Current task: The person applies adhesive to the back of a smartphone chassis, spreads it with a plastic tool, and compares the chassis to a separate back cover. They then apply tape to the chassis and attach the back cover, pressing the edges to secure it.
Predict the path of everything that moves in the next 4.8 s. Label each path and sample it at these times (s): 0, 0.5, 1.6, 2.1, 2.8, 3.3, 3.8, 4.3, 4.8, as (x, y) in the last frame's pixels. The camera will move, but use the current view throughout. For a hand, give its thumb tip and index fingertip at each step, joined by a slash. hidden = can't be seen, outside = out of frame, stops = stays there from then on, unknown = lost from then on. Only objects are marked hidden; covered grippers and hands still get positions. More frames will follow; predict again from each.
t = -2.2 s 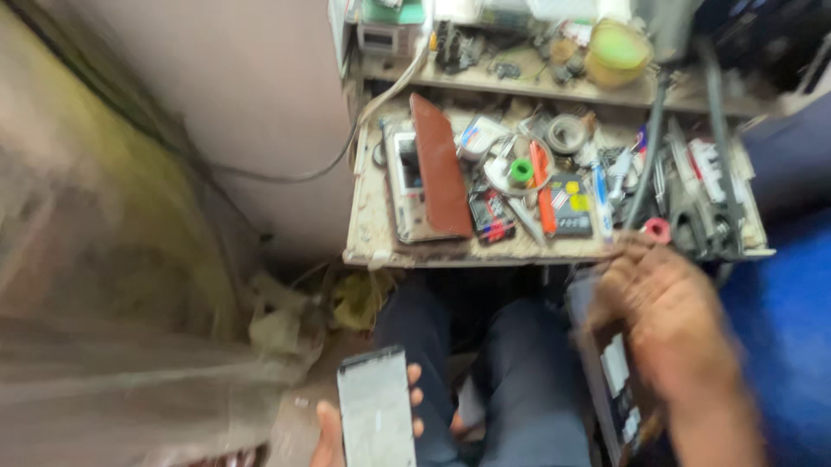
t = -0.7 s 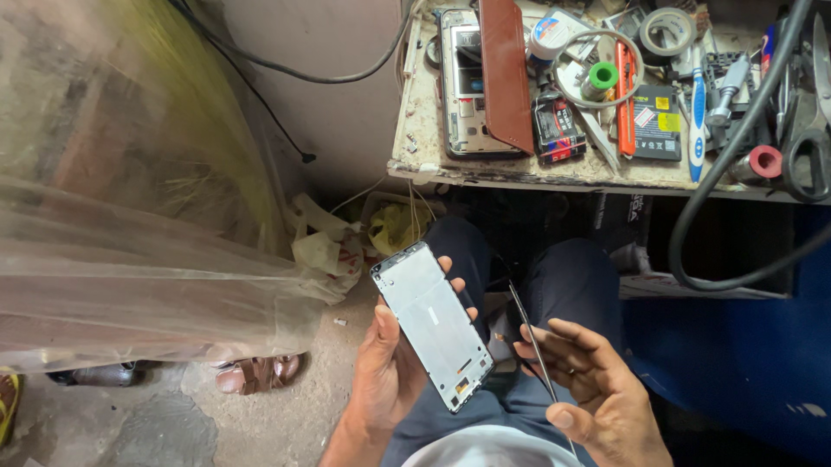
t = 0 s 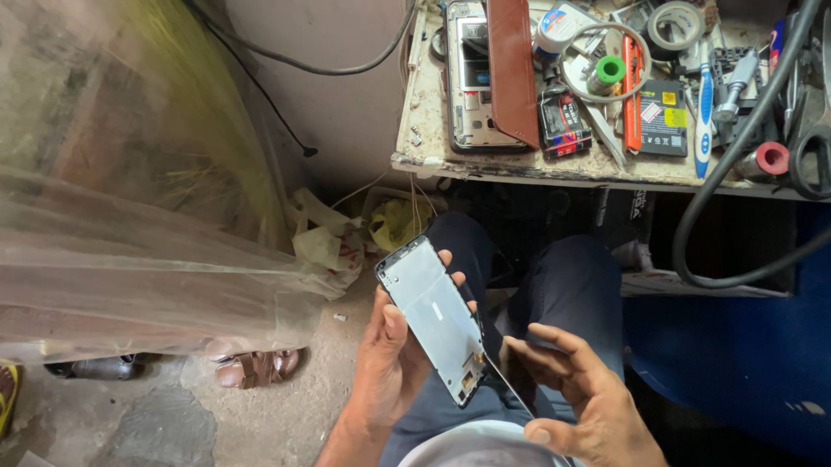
smartphone chassis with silver plate: (432, 320) (435, 325) (443, 326) (448, 328) (453, 323) (464, 327) (452, 337) (448, 346) (466, 355)
thin black phone cover panel: (522, 400) (518, 408) (500, 370) (497, 358) (493, 352) (491, 345) (488, 356) (486, 359) (472, 355)
left hand: (387, 308)/(419, 256) (401, 318)/(423, 270) (438, 340)/(405, 266) (452, 345)/(407, 269) (466, 354)/(417, 270) (478, 372)/(433, 275) (467, 402)/(437, 277) (456, 411)/(439, 282) (423, 394)/(418, 274)
right hand: (533, 419)/(538, 334) (528, 422)/(531, 332) (515, 402)/(517, 313) (515, 394)/(517, 310) (508, 394)/(516, 307) (497, 398)/(515, 305) (485, 418)/(515, 319) (486, 424)/(515, 330) (521, 406)/(551, 319)

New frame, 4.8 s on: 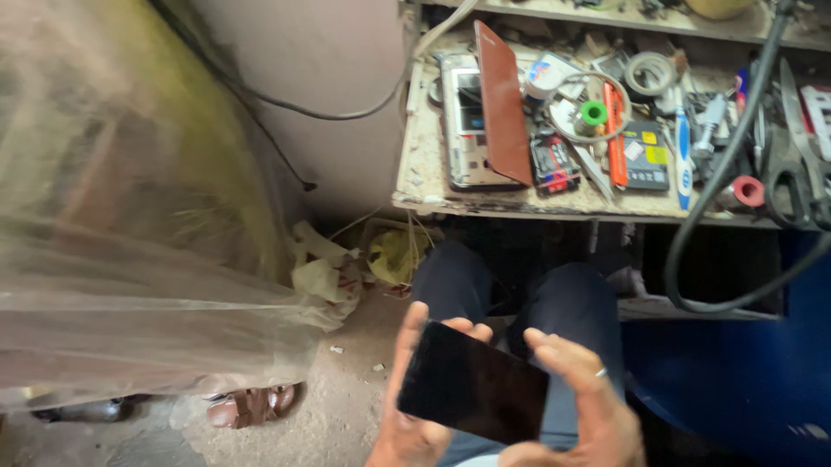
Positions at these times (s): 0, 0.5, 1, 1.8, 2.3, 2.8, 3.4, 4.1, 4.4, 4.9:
smartphone chassis with silver plate: (467, 385) (436, 367) (459, 382) (473, 371) (484, 366) stops
thin black phone cover panel: (473, 385) (438, 366) (459, 380) (473, 370) (484, 364) stops
left hand: (426, 428)/(417, 304) (400, 405)/(385, 306) (394, 394)/(390, 357) (415, 373)/(412, 359) (438, 371)/(428, 353) (437, 370)/(428, 356) (433, 370)/(427, 357) (423, 350)/(424, 344) (424, 350)/(424, 340) (427, 355)/(429, 338)
right hand: (524, 435)/(548, 346) (528, 385)/(506, 382) (536, 388)/(517, 379) (540, 372)/(528, 373) (548, 362)/(531, 360) (546, 361)/(533, 363) (550, 368)/(534, 361) (544, 364)/(526, 357) (544, 365)/(528, 354) (548, 366)/(532, 367)

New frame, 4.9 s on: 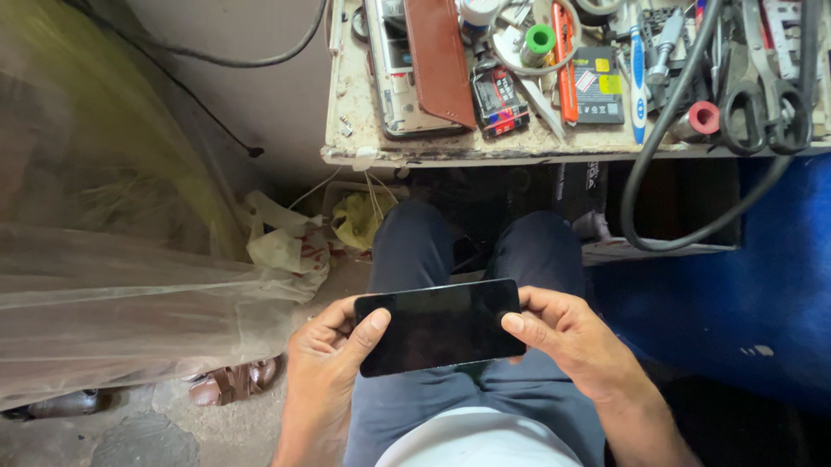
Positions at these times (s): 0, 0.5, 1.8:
smartphone chassis with silver plate: (439, 330) (438, 334) (445, 350)
thin black phone cover panel: (439, 327) (438, 332) (445, 347)
left hand: (381, 321)/(384, 303) (382, 330)/(384, 308) (407, 345)/(407, 291)

